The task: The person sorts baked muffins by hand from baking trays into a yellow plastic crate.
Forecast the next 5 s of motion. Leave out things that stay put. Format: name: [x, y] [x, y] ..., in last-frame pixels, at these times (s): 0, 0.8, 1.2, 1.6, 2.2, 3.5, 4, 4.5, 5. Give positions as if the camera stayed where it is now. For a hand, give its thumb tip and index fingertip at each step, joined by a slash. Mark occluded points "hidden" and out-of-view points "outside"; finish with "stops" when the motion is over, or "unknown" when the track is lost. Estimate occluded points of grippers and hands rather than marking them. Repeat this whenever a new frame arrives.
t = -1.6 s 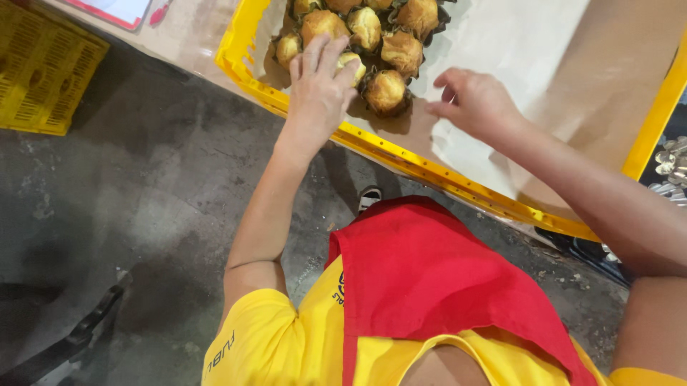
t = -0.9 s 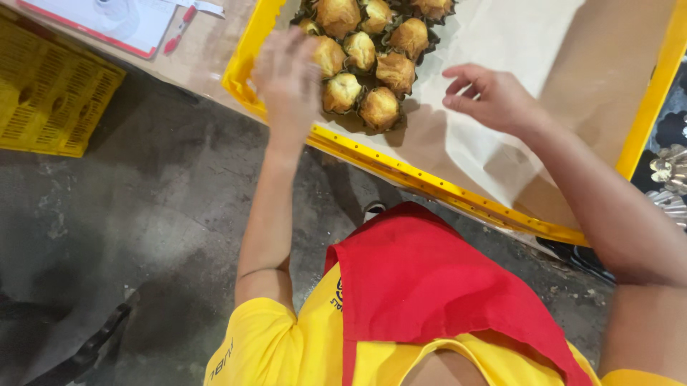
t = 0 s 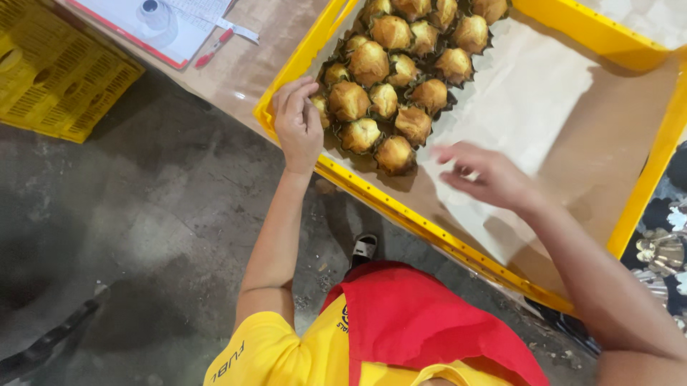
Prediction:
left hand: [307, 102]/[313, 88] [291, 77]/[296, 69] [302, 130]/[308, 123] [317, 153]/[323, 146] [315, 153]/[323, 146] [316, 147]/[324, 142] [318, 147]/[325, 142] [314, 146]/[321, 138] [311, 146]/[319, 136]
right hand: [447, 177]/[439, 145] [443, 134]/[439, 102] [454, 189]/[454, 146] [463, 199]/[456, 169] [472, 202]/[463, 188] [470, 184]/[467, 169] [482, 178]/[484, 158] [510, 153]/[516, 150] [512, 152]/[520, 146]

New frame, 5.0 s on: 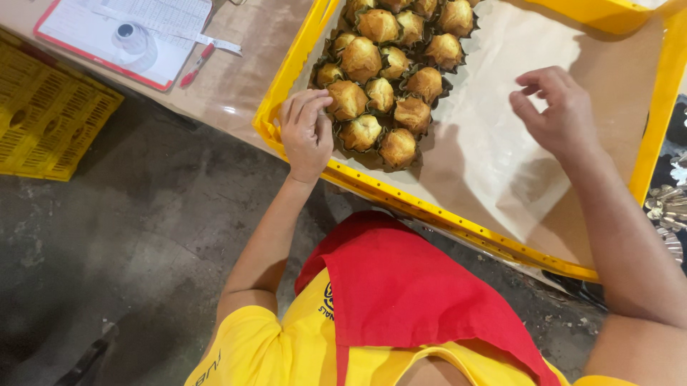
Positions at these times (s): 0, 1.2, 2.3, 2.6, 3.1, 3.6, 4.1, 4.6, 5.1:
left hand: [321, 114]/[328, 101] [317, 114]/[323, 101] [296, 65]/[290, 42] [296, 60]/[287, 37] stops
right hand: [516, 95]/[523, 88] [467, 145]/[458, 121] [457, 144]/[448, 116] [467, 127]/[471, 91] [461, 138]/[453, 113] [454, 146]/[446, 122] [465, 133]/[462, 100] [457, 149]/[451, 122] [466, 148]/[459, 133]

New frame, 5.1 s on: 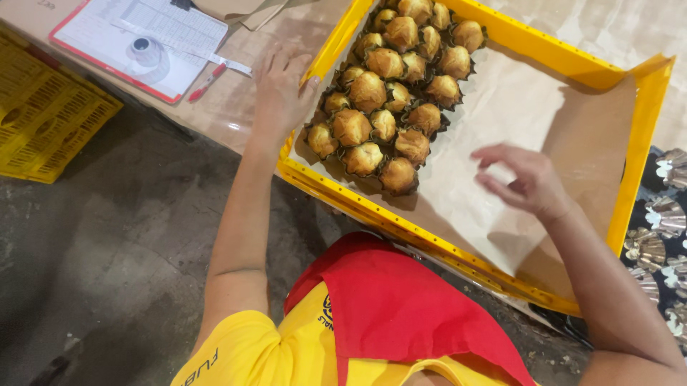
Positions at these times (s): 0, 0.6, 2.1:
left hand: [315, 81]/[308, 59] [317, 79]/[310, 57] [206, 189]/[198, 184]
right hand: [477, 181]/[472, 167] [515, 134]/[525, 120] [552, 132]/[566, 122]

